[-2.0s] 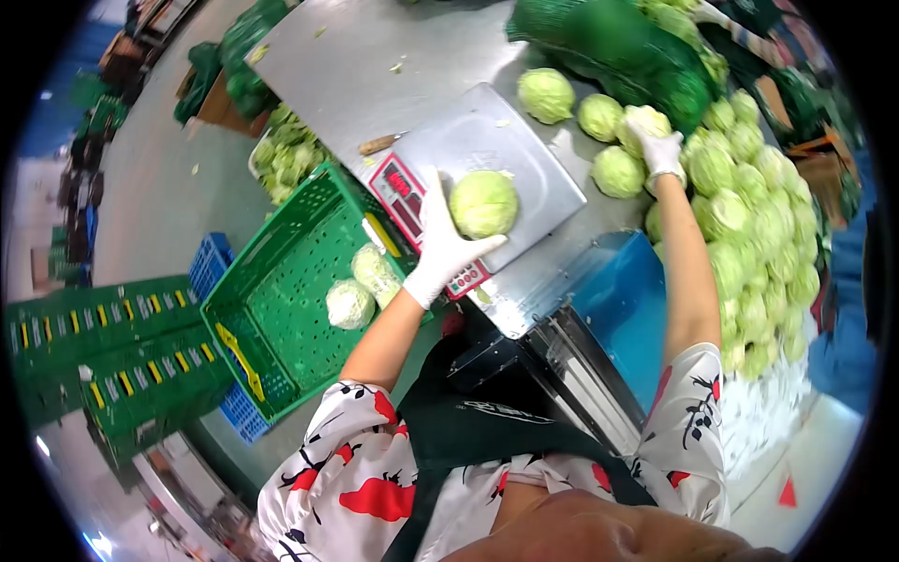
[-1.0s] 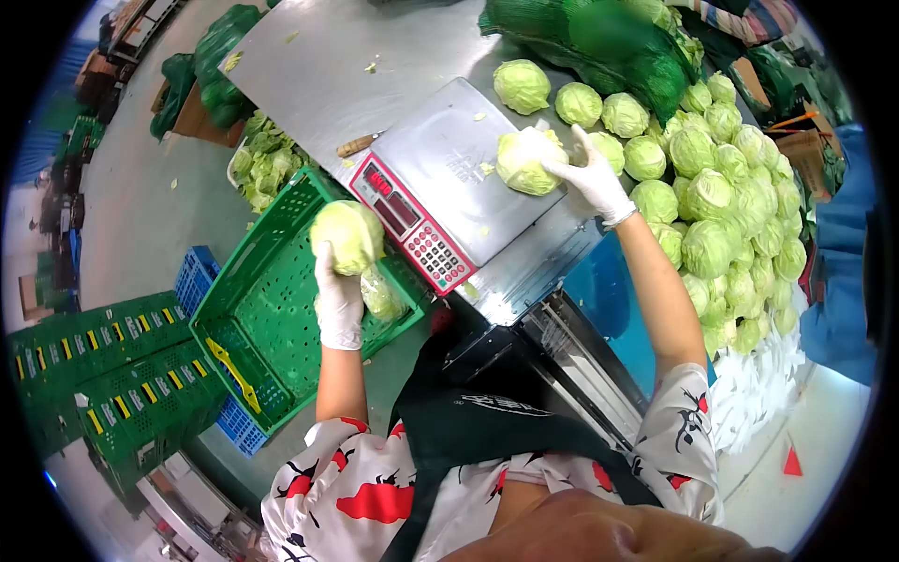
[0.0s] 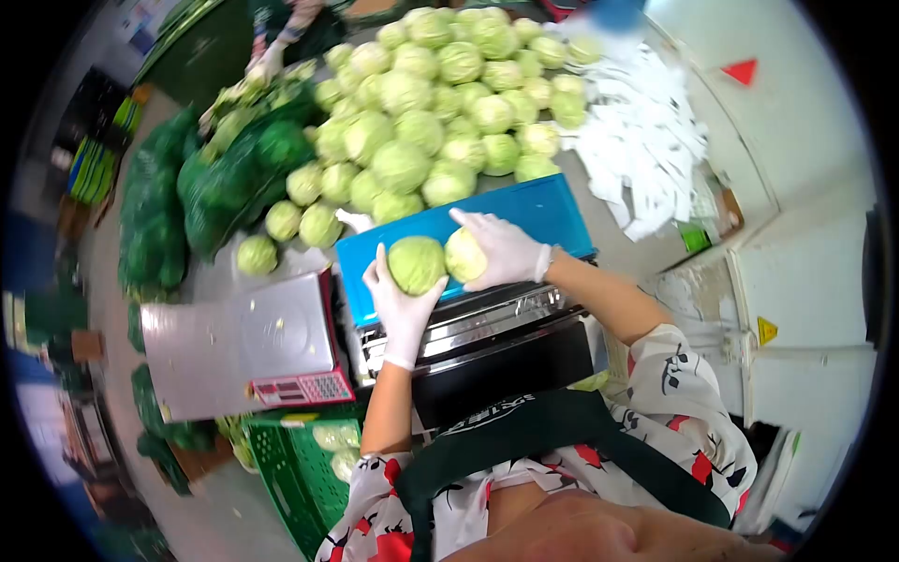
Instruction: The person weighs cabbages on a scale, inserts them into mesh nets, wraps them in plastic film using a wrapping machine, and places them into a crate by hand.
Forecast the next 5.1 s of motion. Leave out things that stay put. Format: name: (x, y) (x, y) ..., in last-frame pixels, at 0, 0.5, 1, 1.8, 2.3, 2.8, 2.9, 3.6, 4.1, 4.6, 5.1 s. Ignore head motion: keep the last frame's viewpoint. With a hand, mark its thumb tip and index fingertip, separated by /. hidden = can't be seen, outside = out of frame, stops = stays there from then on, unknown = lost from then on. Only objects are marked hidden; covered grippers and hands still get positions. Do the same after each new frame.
green cabbage: (416, 264) (427, 275) (420, 279) (420, 279) (420, 279) (420, 279) (420, 279) (420, 279) (416, 252) (451, 270) (443, 270)
pale cabbage: (469, 254) (482, 249) (482, 249) (482, 249) (482, 249) (482, 249) (482, 249) (482, 249) (488, 229) (499, 232) (497, 246)
white mesh net sleeve: hidden hidden (616, 186) (531, 279) (547, 369) (501, 396) (513, 411) (454, 268) (450, 228) (472, 245) (468, 256)
left hand: (441, 279)/(378, 247) (441, 293)/(394, 253) (506, 285)/(496, 237) (527, 296)/(523, 278) (482, 344)/(478, 295) (425, 358)/(449, 346) (478, 401)/(493, 401) (382, 281)/(377, 277) (390, 224)/(411, 207) (452, 285)/(398, 249) (453, 280)/(407, 247)
right hand: (471, 285)/(460, 207) (617, 161)/(621, 161) (615, 159)/(622, 148) (524, 275)/(516, 256) (479, 309)/(476, 295) (504, 363)/(487, 347) (534, 350)/(511, 340) (514, 225)/(524, 237) (495, 188)/(477, 184) (508, 224)/(509, 193) (503, 230)/(503, 208)

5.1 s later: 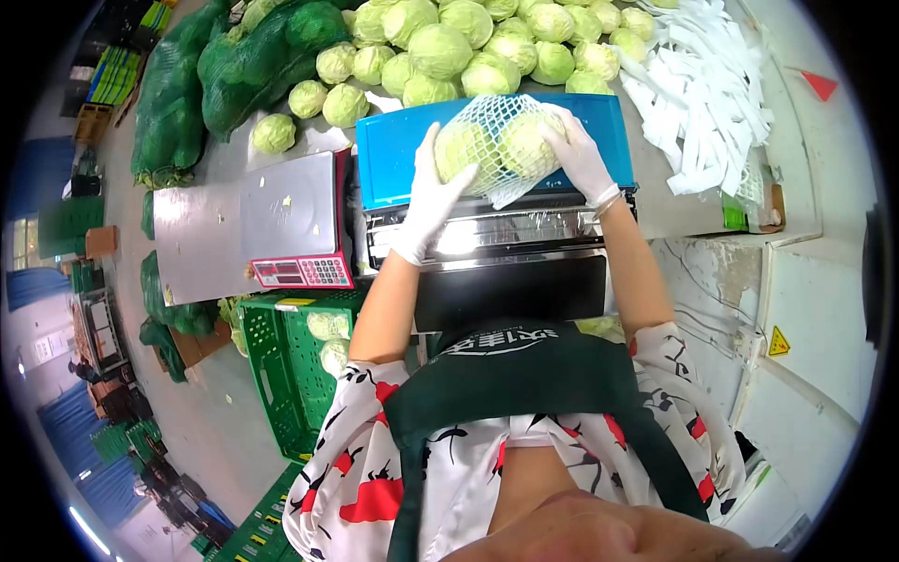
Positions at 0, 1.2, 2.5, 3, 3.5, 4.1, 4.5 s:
green cabbage: (468, 155) (462, 156) (480, 313) (490, 325) (440, 364) (311, 377) (309, 373)
pale cabbage: (532, 143) (528, 139) (545, 304) (554, 319) (501, 341) (356, 345) (344, 371)
white mesh net sleeve: (499, 148) (494, 145) (517, 303) (526, 316) (478, 342) (341, 355) (332, 370)
single wrapped cabbage: (336, 357) (336, 357) (336, 357) (336, 357) (336, 357) (322, 370) (308, 387)
left hand: (477, 169)/(433, 126) (468, 201)/(435, 118) (434, 326)/(435, 306) (456, 310)/(470, 306) (393, 330)/(424, 314) (328, 382)/(303, 384) (299, 390)/(308, 370)
right hand: (542, 128)/(546, 108) (539, 178)/(538, 96) (589, 304)/(586, 306) (554, 319)/(537, 326) (490, 335)/(474, 315) (318, 353)/(319, 352) (328, 396)/(311, 367)

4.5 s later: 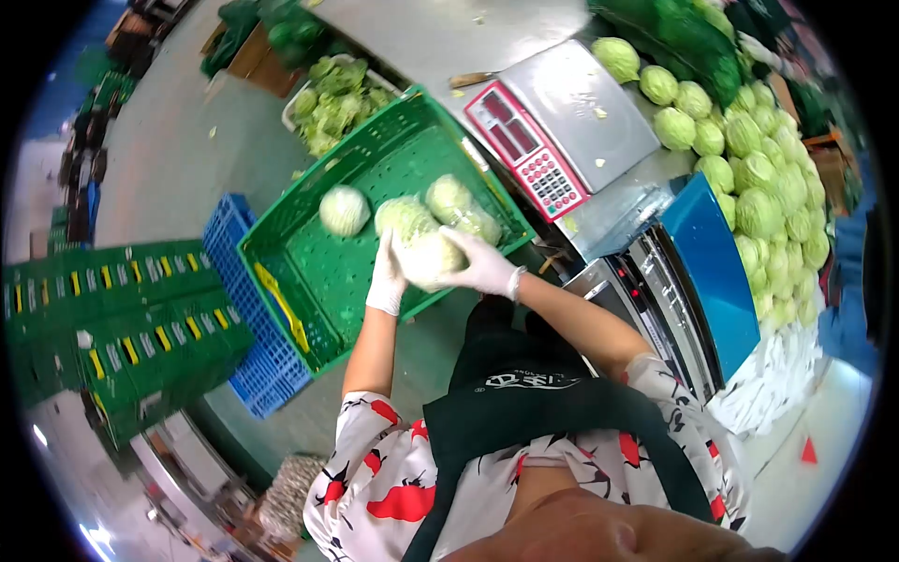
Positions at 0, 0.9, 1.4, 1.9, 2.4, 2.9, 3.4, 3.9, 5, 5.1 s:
green cabbage: (403, 222) (423, 226) stops
small green cabbage: (657, 84) (657, 84) (658, 84) (615, 100) (612, 107) (588, 99) (461, 103) (447, 121) (721, 272) (720, 275)
light green cabbage: (707, 136) (707, 136) (707, 136) (707, 136) (702, 134) (704, 106) (627, 121) (621, 107) (735, 312) (736, 315)
left hand: (384, 227)/(407, 218) (645, 110)/(643, 73) (675, 95)/(642, 62) (622, 110)/(609, 77) (625, 151)/(592, 73) (607, 119)/(564, 78) (471, 105)/(433, 93) (446, 134)/(428, 111) (718, 300)/(739, 250) (715, 300)/(740, 242)
right hand: (442, 278)/(444, 230) (700, 194)/(718, 182) (703, 193)/(717, 182) (719, 169)/(731, 161) (694, 144)/(712, 110) (700, 107)/(711, 97) (633, 104)/(647, 98) (600, 122)/(643, 83) (734, 325)/(755, 313) (754, 335)/(773, 329)

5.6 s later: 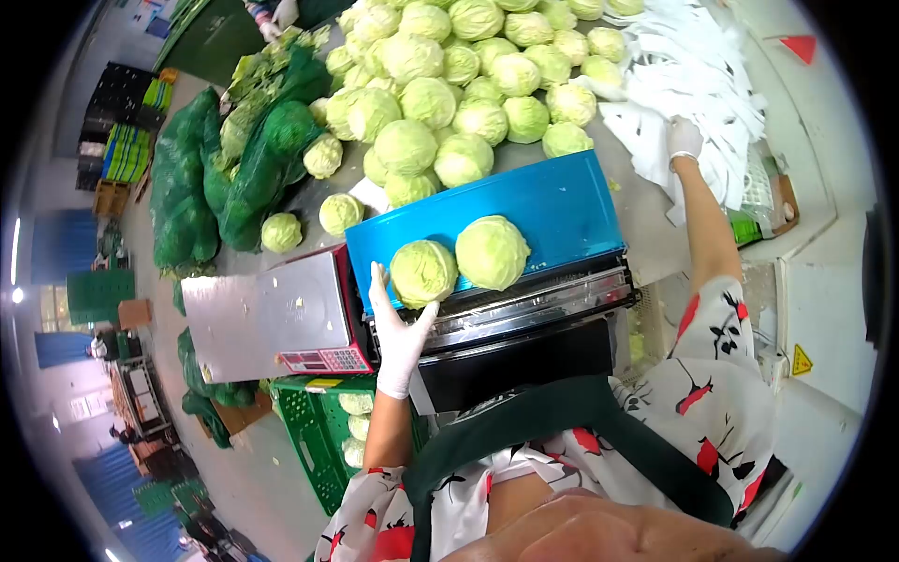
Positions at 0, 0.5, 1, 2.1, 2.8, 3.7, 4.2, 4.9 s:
small green cabbage: (423, 273) (423, 273) (423, 273) (423, 273) (417, 250) (452, 258) (443, 252) (443, 252)
light green cabbage: (492, 251) (492, 251) (492, 251) (492, 251) (496, 235) (510, 248) (511, 234) (511, 234)
white mesh net sleeve: (674, 176) (460, 339) (476, 438) (480, 366) (454, 242) (477, 245) (473, 238) (473, 238)
left hand: (432, 303)/(376, 265) (476, 341)/(472, 311) (439, 406)/(420, 325) (425, 386)/(436, 367) (381, 232)/(401, 218) (422, 246)/(421, 239) (398, 338)/(359, 317) (435, 301)/(390, 225)
right hand: (667, 130)/(671, 123) (458, 369)/(428, 359) (437, 376)/(425, 355) (536, 335)/(552, 333) (501, 189)/(494, 207) (505, 202)/(504, 204) (586, 285)/(609, 269) (528, 269)/(513, 197)

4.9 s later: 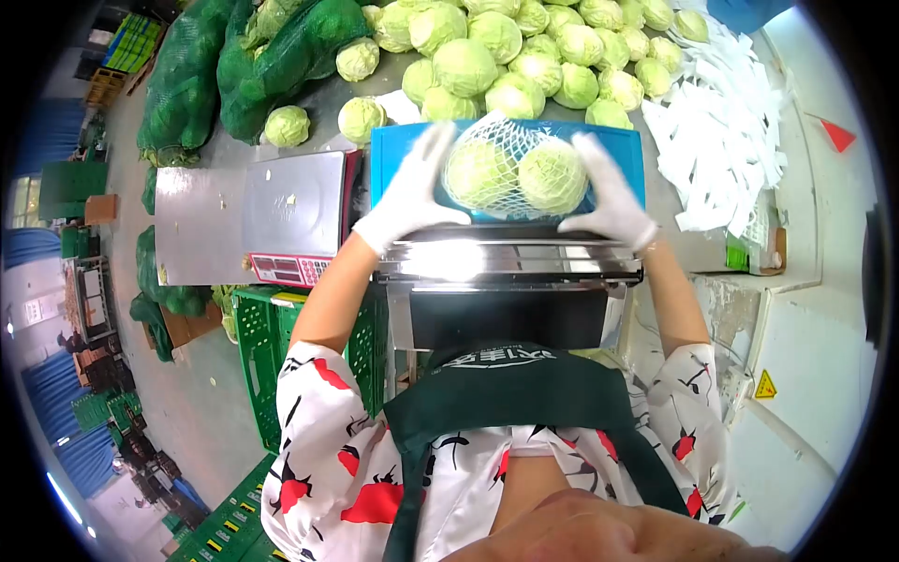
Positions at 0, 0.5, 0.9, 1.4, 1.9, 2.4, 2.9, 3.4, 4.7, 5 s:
small green cabbage: (479, 171) (477, 241) (475, 331) (473, 328) (499, 335) (397, 359) (290, 410) (330, 397) hidden hidden
light green cabbage: (552, 176) (554, 240) (533, 331) (532, 334) (553, 342) (428, 373) (302, 442) (346, 402) hidden hidden
white mesh net sleeve: (514, 169) (514, 240) (504, 331) (503, 331) (523, 339) (409, 368) (297, 426) (337, 399) hidden hidden
left hand: (466, 218)/(449, 124) (452, 236)/(469, 230) (454, 313)/(472, 325) (419, 329)/(420, 311) (454, 327)/(466, 332) (340, 340)/(380, 322) (287, 427)/(292, 410) (338, 396)/(329, 409) (297, 108)/(266, 137) (285, 107)/(282, 118)
right hand: (567, 213)/(579, 138) (569, 239)/(556, 224) (546, 318)/(533, 326) (584, 331)/(577, 346) (539, 335)/(543, 332) (439, 320)/(404, 328) (320, 380)/(326, 376) (347, 327)/(350, 330) (422, 141)/(430, 113) (421, 139)/(431, 114)

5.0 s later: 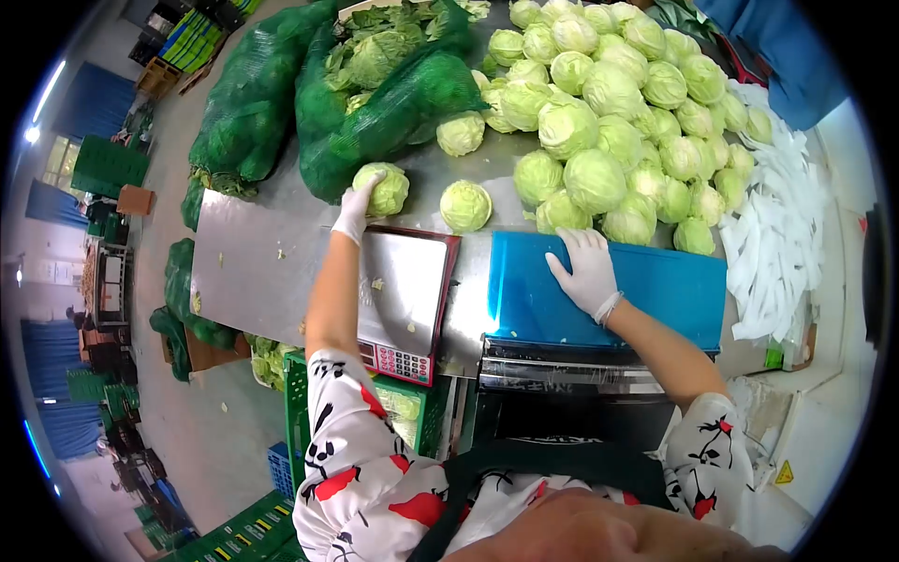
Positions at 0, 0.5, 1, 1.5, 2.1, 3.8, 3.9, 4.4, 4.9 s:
round green cabbage: (381, 188) (378, 291) (378, 291) (378, 291) (378, 291) (492, 390) (504, 382) (624, 319) (616, 308)
white mesh net sleeve: hidden hidden (729, 228) (750, 203) (547, 316) (502, 348) (504, 366) (623, 307) (618, 306)
left hand: (382, 173)/(371, 181) (392, 304)/(352, 269) (393, 321)/(334, 302) (485, 367)/(472, 338) (448, 454)/(471, 431) (438, 365)/(463, 347) (449, 362)/(478, 353) (636, 275)/(652, 244) (522, 375)/(494, 345)
right hand: (552, 258)/(562, 230) (588, 248)/(594, 227) (723, 226)/(729, 218) (806, 200)/(799, 184) (537, 389)/(518, 355) (466, 337)/(458, 335) (539, 297)/(522, 298) (659, 321)/(659, 297) (667, 376)/(693, 362)

